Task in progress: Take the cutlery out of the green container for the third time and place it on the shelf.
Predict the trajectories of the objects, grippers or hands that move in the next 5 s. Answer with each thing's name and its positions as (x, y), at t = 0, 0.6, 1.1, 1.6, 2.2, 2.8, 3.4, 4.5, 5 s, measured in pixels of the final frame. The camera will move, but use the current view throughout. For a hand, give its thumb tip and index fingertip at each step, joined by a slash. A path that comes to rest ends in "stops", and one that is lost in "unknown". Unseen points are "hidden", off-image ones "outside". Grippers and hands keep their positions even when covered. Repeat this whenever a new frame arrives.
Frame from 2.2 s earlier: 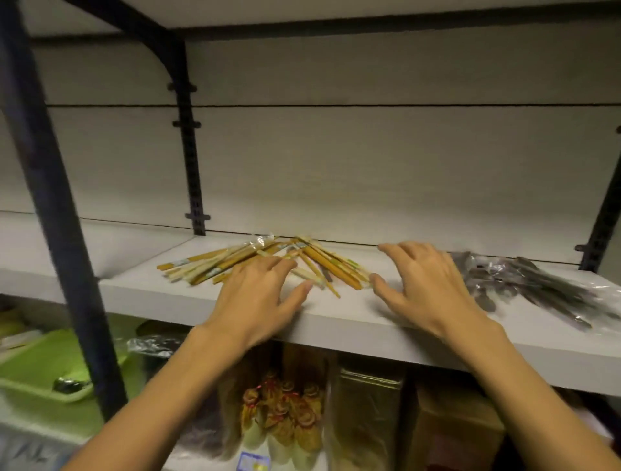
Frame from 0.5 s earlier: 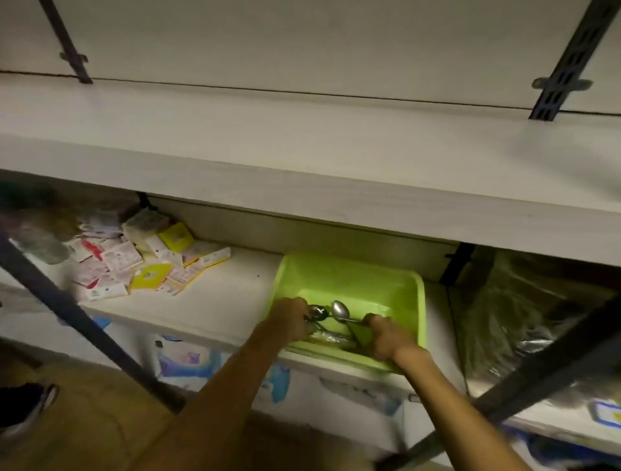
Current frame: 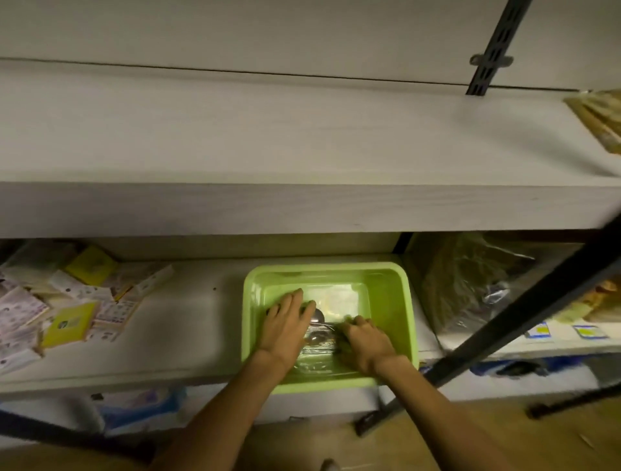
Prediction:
bunch of metal spoons with a chopstick: (314, 320) (320, 319) (309, 303) (306, 303) (305, 301) (303, 302) (305, 264) (592, 360) outside
bunch of metal spoons: (332, 329) (329, 340) (320, 336) (307, 342) (305, 340) (303, 350) (330, 307) outside outside
left hand: (305, 336)/(311, 296) (312, 324)/(310, 313) (302, 318)/(299, 305) (301, 309)/(297, 302) (304, 309)/(294, 311) (301, 308)/(307, 304) (305, 275)/(305, 274) (611, 394)/(589, 410) outside
right hand: (336, 350)/(338, 325) (344, 336)/(340, 321) (333, 330)/(327, 300) (322, 344)/(329, 332) (318, 345)/(316, 331) (316, 346)/(325, 351) (341, 309)/(346, 306) outside outside

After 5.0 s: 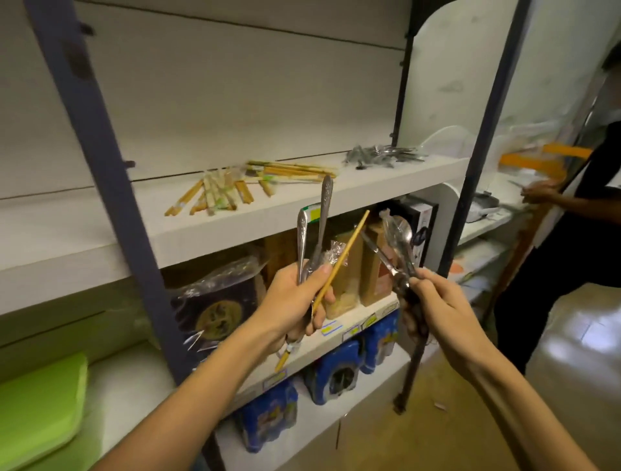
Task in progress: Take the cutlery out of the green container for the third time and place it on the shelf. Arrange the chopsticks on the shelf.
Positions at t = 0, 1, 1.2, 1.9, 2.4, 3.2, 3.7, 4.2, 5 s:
bunch of metal spoons with a chopstick: (310, 264) (347, 131) (351, 135) (361, 152) hidden hidden hidden hidden hidden
bunch of metal spoons: (401, 264) (400, 130) (394, 132) (395, 148) hidden hidden hidden hidden hidden
bunch of bamboo chopsticks: (213, 192) (213, 192) (213, 192) (213, 192) (213, 192) (241, 180) (250, 177) (281, 140) (281, 140)
bunch of bamboo chopsticks: (291, 172) (291, 172) (291, 172) (291, 172) (291, 172) (278, 170) (268, 168) (265, 168) (277, 170)
wrapped pair of disposable chopsticks: hidden (241, 191) (241, 191) (241, 191) (252, 187) (272, 180) (278, 185) (278, 185) (274, 189)
left hand: (329, 260)/(333, 295) (347, 139)/(346, 143) (352, 140)/(346, 141) (373, 154)/(350, 148) (354, 153)/(332, 147) (240, 182)/(231, 181) (247, 175)/(232, 163) (226, 147)/(226, 137) (255, 174)/(254, 169)
right hand: (411, 277)/(403, 298) (405, 140)/(400, 149) (403, 139)/(402, 147) (400, 151)/(391, 142) (374, 142)/(363, 130) (297, 182)/(292, 177) (285, 172)/(277, 174) (282, 176)/(276, 175) (298, 168)/(289, 163)

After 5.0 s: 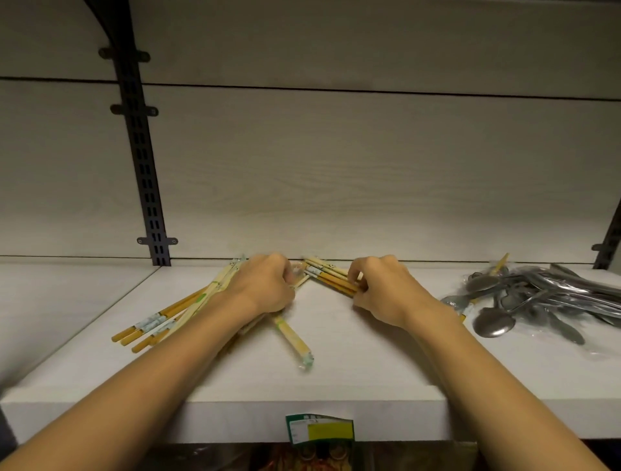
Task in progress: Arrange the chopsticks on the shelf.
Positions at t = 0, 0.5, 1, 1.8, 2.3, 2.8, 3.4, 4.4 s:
bunch of bamboo chopsticks: (338, 280) (339, 286) (354, 293) (355, 292) (354, 291) (360, 303) stops
plastic-wrapped metal spoon: hidden hidden hidden (289, 296) (289, 286) (280, 266) (268, 257) (437, 268)
small metal spoon: hidden hidden hidden hidden hidden (364, 286) (350, 288) (571, 278)
wrapped pair of disposable chopsticks: (286, 332) (287, 334) (273, 341) (249, 344) stops
bamboo chopstick with patterned band: hidden hidden hidden hidden (363, 285) (361, 267) hidden hidden
left hand: (288, 287)/(291, 279) (282, 278)/(300, 270) (292, 292)/(296, 281) (282, 278)/(287, 282) (279, 286)/(290, 282) (272, 267)/(282, 263) (266, 266)/(264, 260) (462, 274)/(469, 277)
right hand: (359, 292)/(349, 280) (354, 281)/(341, 280) (360, 294)/(364, 291) (372, 289)/(366, 295) (359, 298)/(368, 298) (365, 276)/(366, 275) (357, 276)/(353, 278) (574, 295)/(559, 282)

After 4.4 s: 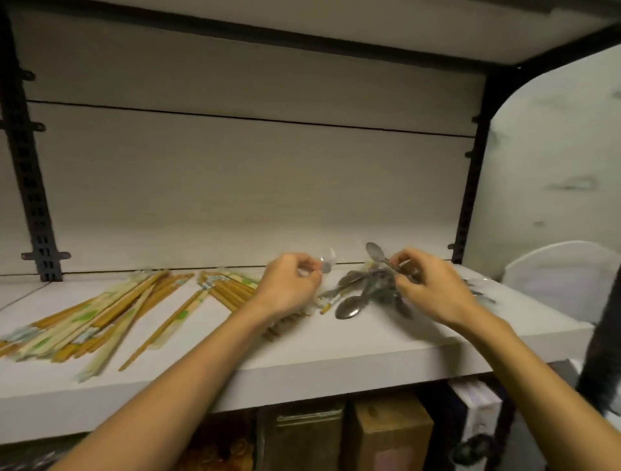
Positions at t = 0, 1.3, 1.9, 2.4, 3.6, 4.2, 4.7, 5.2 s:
bunch of bamboo chopsticks: (92, 316) (92, 316) (92, 316) (92, 316) (92, 316) (100, 304) (90, 315) (94, 310)
bunch of bamboo chopsticks: (236, 293) (236, 293) (267, 304) (251, 308) (235, 322) (201, 315) (185, 319) (208, 312)
long-handled metal spoon: hidden hidden hidden (295, 276) (280, 275) (198, 279) (130, 283) (177, 274)
left hand: (319, 267)/(325, 270) (196, 307)/(192, 294) (256, 301)/(258, 293) (235, 301)/(239, 294) (251, 304)/(250, 312) (136, 295)/(147, 290) (100, 310)/(119, 293) (109, 321)/(131, 293)
right hand: (395, 278)/(386, 269) (313, 295)/(318, 292) (321, 310)/(324, 303) (264, 317)/(271, 306) (290, 285)/(289, 285) (199, 307)/(198, 305) (188, 291)/(176, 273) (244, 283)/(229, 278)

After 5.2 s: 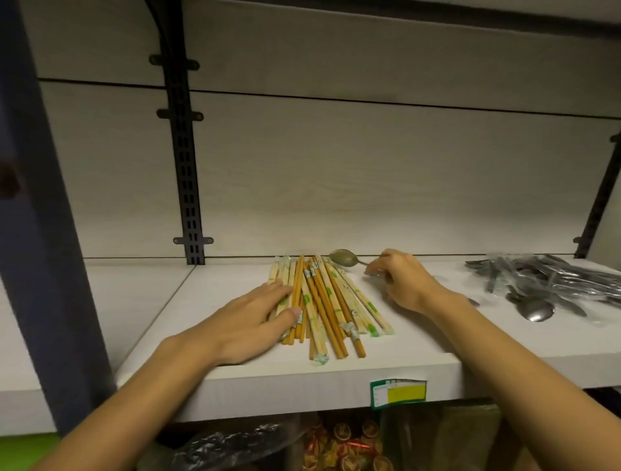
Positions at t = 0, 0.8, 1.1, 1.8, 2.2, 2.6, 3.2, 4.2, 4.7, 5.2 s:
bunch of bamboo chopsticks: (296, 296) (320, 293) (311, 296) (287, 314) (272, 311) (299, 315) stops
bunch of bamboo chopsticks: (344, 303) (344, 303) (346, 300) (331, 291) (331, 299) (330, 286) (336, 286) (337, 275) stops
long-handled metal spoon: (367, 264) (412, 274) (421, 274) stops
bunch of wrapped disposable chopsticks: hidden hidden hidden hidden (251, 286) (247, 256) (272, 256) (272, 260) (266, 258) (273, 267)
wrapped pair of disposable chopsticks: hidden hidden hidden (320, 306) (320, 306) (318, 307) (320, 306) (319, 298) (318, 301) (351, 273)
left hand: (299, 307)/(295, 280) (338, 311)/(337, 288) (332, 307)/(333, 289) (282, 292)/(279, 280) (251, 297)/(243, 279) (259, 276)/(266, 263) (274, 275)/(280, 284) (282, 290)/(282, 293) (275, 274)/(282, 282) (289, 273)/(293, 272)
right hand: (387, 274)/(366, 268) (408, 282)/(399, 271) (354, 292)/(345, 271) (320, 304)/(317, 289) (342, 290)/(338, 288) (319, 284)/(317, 280) (325, 291)/(323, 296) (305, 315)/(316, 303) (305, 329)/(312, 307) (344, 295)/(341, 282)

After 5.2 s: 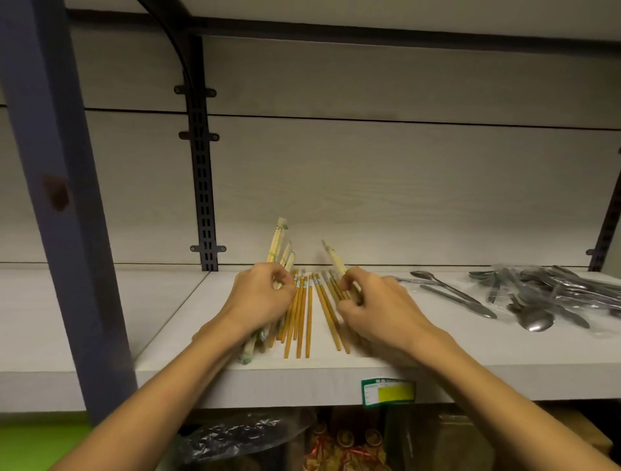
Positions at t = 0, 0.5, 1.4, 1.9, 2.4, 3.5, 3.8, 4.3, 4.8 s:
bunch of bamboo chopsticks: (296, 313) (296, 313) (296, 313) (285, 309) (275, 309) (275, 313) (281, 312) (278, 304) (272, 303)
bunch of wrapped disposable chopsticks: (275, 272) (397, 280) (430, 305) (377, 320) stops
wrapped pair of disposable chopsticks: (347, 279) (381, 310) hidden hidden hidden hidden hidden hidden hidden
bamboo chopstick with patterned band: hidden (374, 326) (374, 326) (356, 319) (351, 321) (361, 262) (378, 209) (347, 309) hidden
left hand: (291, 279)/(295, 278) (358, 285)/(361, 265) (321, 281)/(333, 266) (264, 310)/(263, 301) (268, 312)/(265, 297) (233, 303)/(242, 296) (258, 304)/(251, 301) (280, 324)/(286, 308) (273, 322)/(288, 313)
right hand: (340, 299)/(339, 287) (393, 305)/(388, 292) (382, 300)/(375, 294) (345, 299)/(347, 301) (351, 318)/(355, 322) (353, 272)/(339, 265) (373, 192)/(363, 188) (336, 260)/(340, 277) (294, 315)/(279, 312)

